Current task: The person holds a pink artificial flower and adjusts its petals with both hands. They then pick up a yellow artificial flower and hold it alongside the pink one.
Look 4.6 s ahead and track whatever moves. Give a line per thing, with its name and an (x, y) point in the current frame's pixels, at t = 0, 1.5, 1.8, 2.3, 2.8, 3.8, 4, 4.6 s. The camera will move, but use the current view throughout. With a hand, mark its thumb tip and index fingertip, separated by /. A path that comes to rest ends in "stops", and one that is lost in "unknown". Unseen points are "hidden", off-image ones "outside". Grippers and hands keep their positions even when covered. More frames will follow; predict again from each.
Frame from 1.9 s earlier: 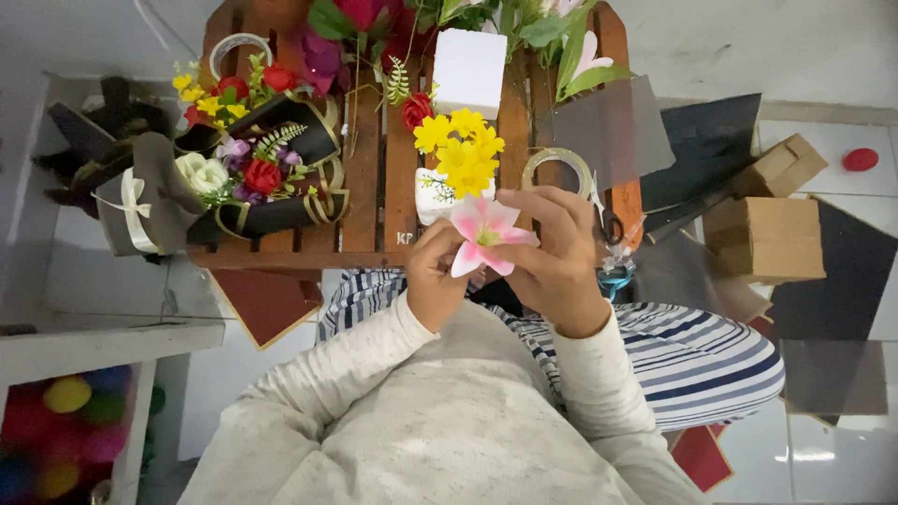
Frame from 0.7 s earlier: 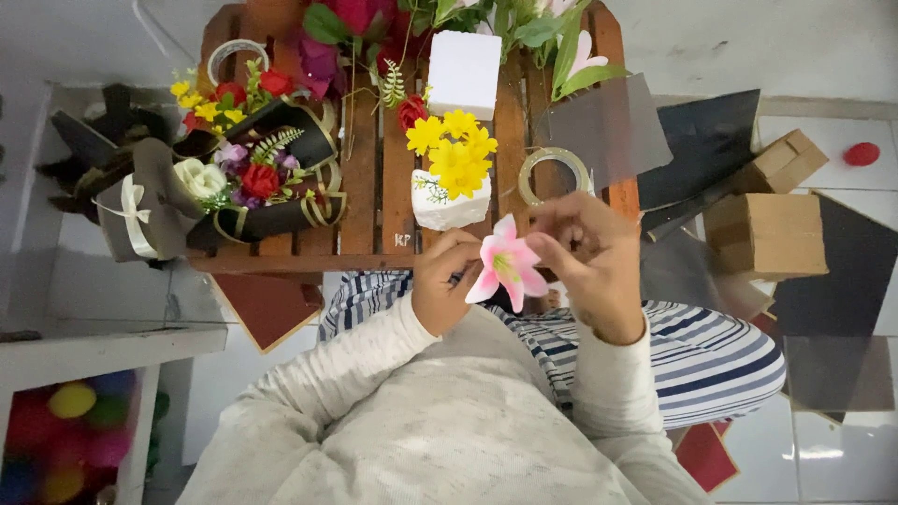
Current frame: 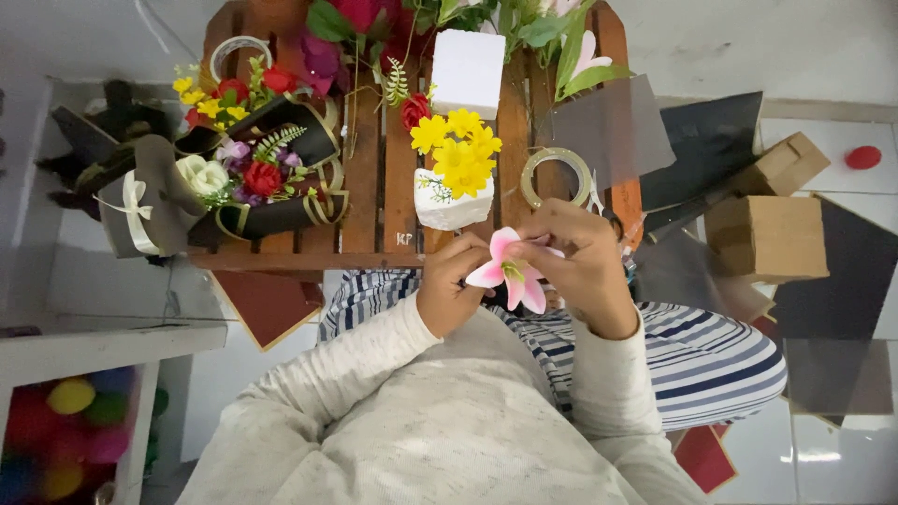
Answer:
left hand: (499, 261)/(503, 266) (480, 248)/(501, 257) (488, 257)/(504, 265) (479, 246)/(501, 258) (491, 254)/(512, 257) (488, 260)/(515, 254) (489, 261)/(516, 251) (479, 263)/(513, 258)
right hand: (502, 250)/(512, 240) (520, 235)/(521, 230) (504, 243)/(504, 224) (501, 250)/(509, 253) (503, 244)/(500, 226) (516, 239)/(514, 227) (491, 259)/(494, 239) (505, 239)/(513, 239)

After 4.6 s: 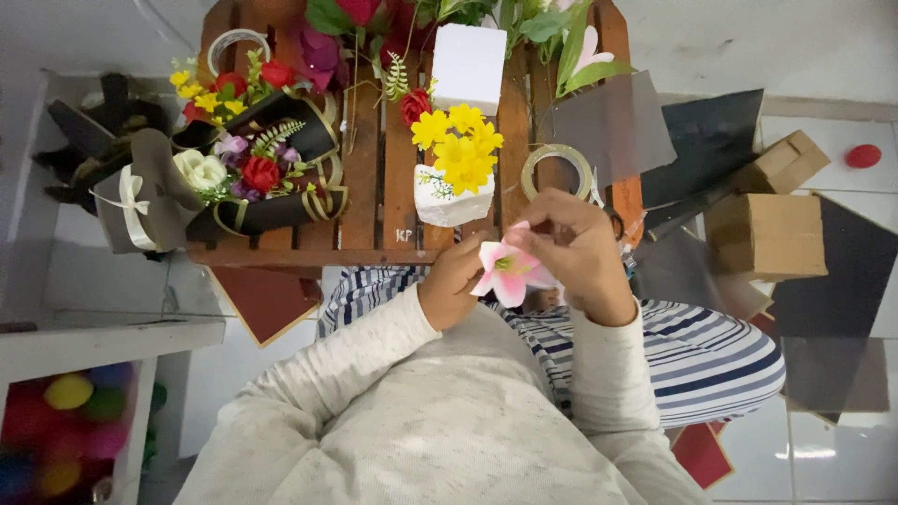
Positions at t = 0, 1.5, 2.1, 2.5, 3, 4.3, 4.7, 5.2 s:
pink artificial lily: (508, 265) (477, 229) (485, 223) (481, 230) (485, 227) (495, 248) (508, 262) (506, 255)
left hand: (479, 260)/(514, 255) (472, 245)/(493, 214) (466, 249)/(483, 226) (473, 257)/(492, 226) (475, 254)/(492, 224) (475, 242)/(504, 229) (486, 255)/(511, 244) (472, 256)/(505, 238)
right hand: (506, 236)/(515, 236) (470, 238)/(472, 241) (484, 245)/(481, 247) (486, 237)/(491, 238) (489, 234)/(495, 239) (539, 209)/(535, 210) (514, 222)/(504, 215) (496, 246)/(505, 246)

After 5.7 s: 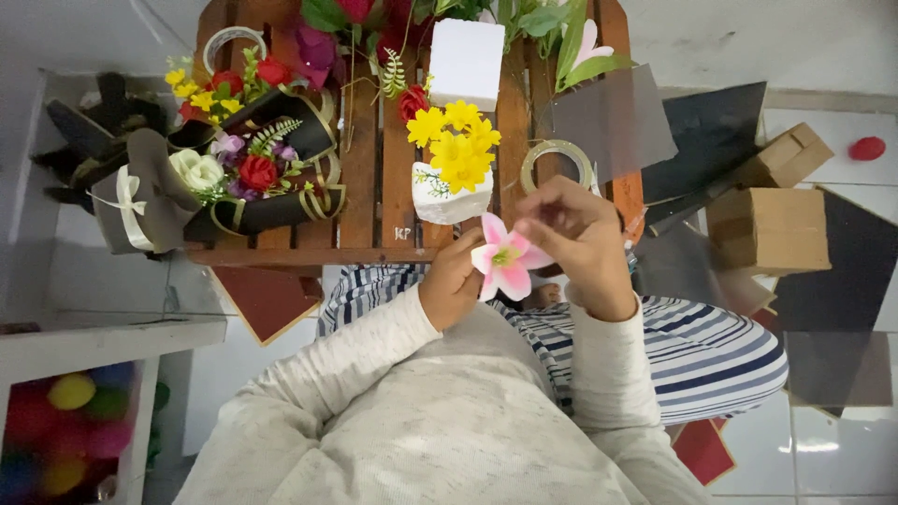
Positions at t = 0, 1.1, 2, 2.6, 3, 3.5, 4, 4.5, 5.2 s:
pink artificial lily: (505, 257) (518, 264) (516, 269) (484, 241) (473, 235) (477, 246) (484, 246) (482, 244) (498, 255)
left hand: (479, 256)/(511, 246) (497, 262)/(531, 258) (500, 264)/(528, 260) (469, 251)/(496, 229) (473, 251)/(492, 250) (479, 259)/(500, 239) (486, 253)/(504, 231) (472, 252)/(494, 240) (476, 250)/(511, 236)
right hand: (512, 219)/(514, 211) (506, 243)/(497, 242) (503, 250)/(499, 229) (497, 284)/(493, 272) (487, 253)/(490, 258) (518, 242)/(507, 257) (495, 242)/(472, 258) (492, 256)/(484, 270) (495, 244)/(486, 225)

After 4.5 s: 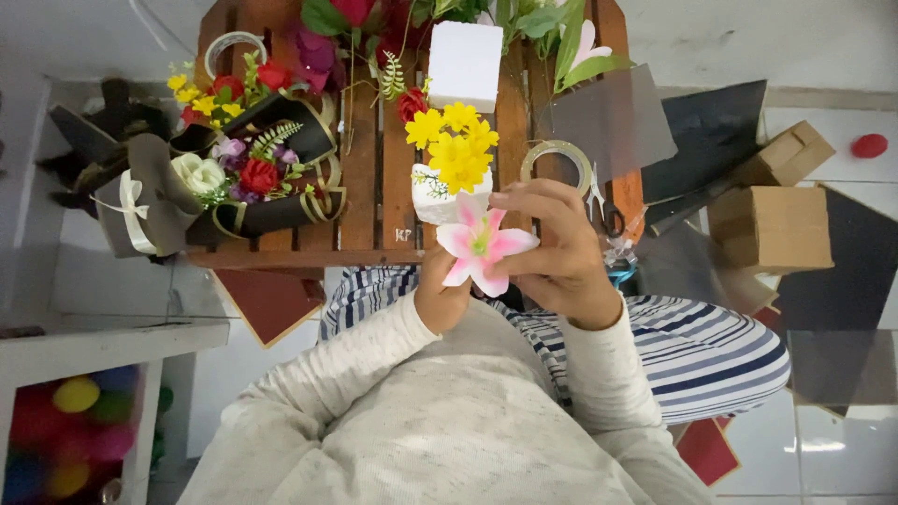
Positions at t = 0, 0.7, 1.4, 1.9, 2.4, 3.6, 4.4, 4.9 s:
pink artificial lily: (481, 244) (498, 256) (502, 267) (511, 270) (494, 251) (508, 257) (506, 263) (502, 268)
left hand: (472, 253)/(494, 241) (476, 251)/(511, 236) (478, 259)/(507, 261) (484, 260)/(507, 266) (481, 247)/(506, 235) (477, 251)/(510, 243) (480, 257)/(507, 263) (481, 262)/(499, 265)
right hand: (491, 256)/(483, 270) (495, 244)/(486, 226) (508, 239)/(515, 202) (501, 248)/(507, 200) (527, 223)/(526, 180) (502, 233)/(491, 217) (528, 211)/(527, 186) (507, 249)/(510, 252)

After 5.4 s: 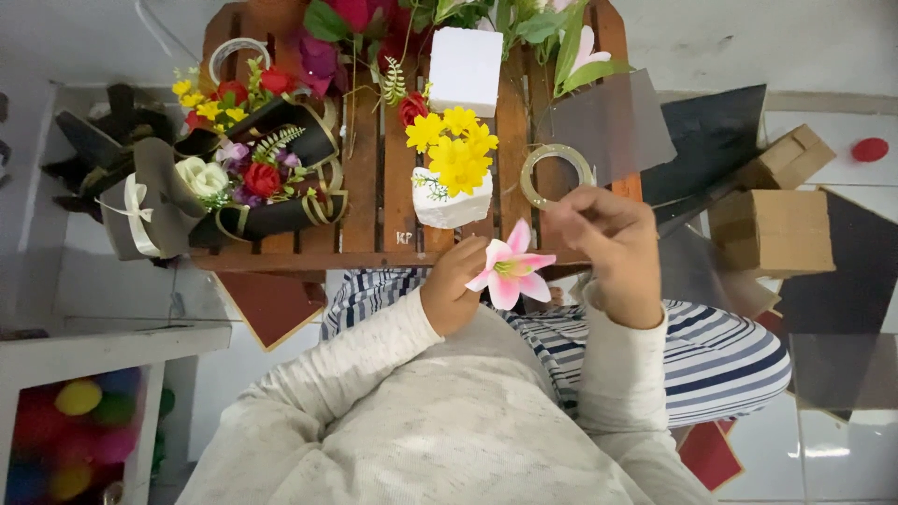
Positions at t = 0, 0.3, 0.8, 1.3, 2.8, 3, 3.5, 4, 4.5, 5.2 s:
pink artificial lily: (507, 267) (502, 266) (500, 263) (498, 267) (503, 274) (500, 276) (503, 270) (499, 264) (502, 251) (481, 241)
left hand: (481, 259)/(512, 263) (481, 265)/(510, 261) (479, 261)/(501, 262) (482, 265)/(501, 263) (493, 269)/(514, 272) (508, 272)/(528, 270) (487, 278)/(507, 284) (484, 264)/(506, 255) (491, 249)/(494, 249) (434, 223)/(459, 242)
right hand: (551, 215)/(546, 222) (521, 228)/(508, 240) (550, 204)/(553, 222) (503, 256)/(502, 254) (534, 225)/(529, 188) (491, 256)/(490, 244) (533, 220)/(536, 210) (501, 239)/(508, 241) (504, 233)/(525, 231) (527, 218)/(521, 241)

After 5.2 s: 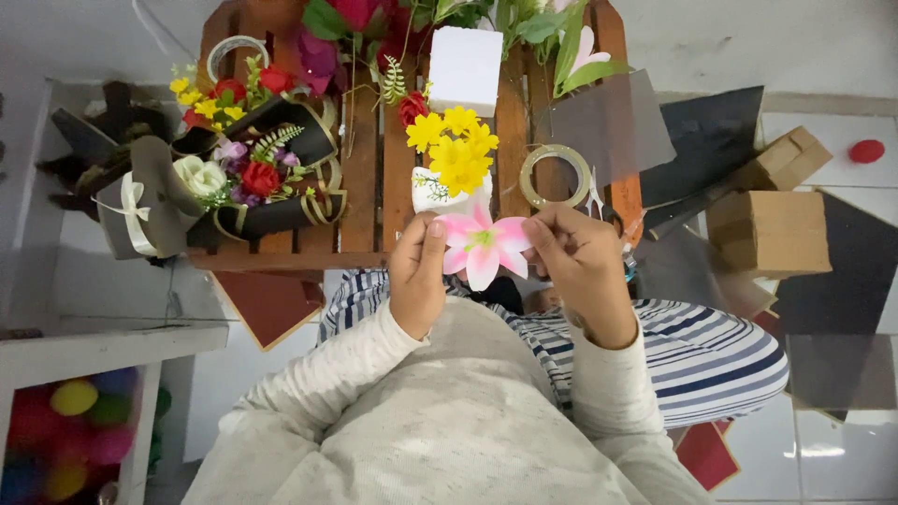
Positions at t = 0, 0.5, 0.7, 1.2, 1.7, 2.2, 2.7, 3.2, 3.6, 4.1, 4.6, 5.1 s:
pink artificial lily: (483, 241) (486, 248) (493, 247) (497, 243) (495, 247) (499, 243) (495, 242) (498, 248) (492, 244) (492, 247) (495, 247) (500, 245)
left hand: (435, 222)/(460, 242) (442, 224)/(466, 242) (453, 230)/(478, 246) (444, 227)/(469, 240) stops
right hand: (529, 218)/(522, 241) (516, 227)/(517, 209) (495, 260)/(497, 230) (529, 222)/(526, 222) (497, 249)/(503, 227) (515, 229)/(518, 229) (533, 230)/(532, 229) (525, 216)/(521, 196) (517, 230)/(526, 231) (505, 238)/(515, 229) (531, 214)/(537, 251) (536, 212)/(532, 233)

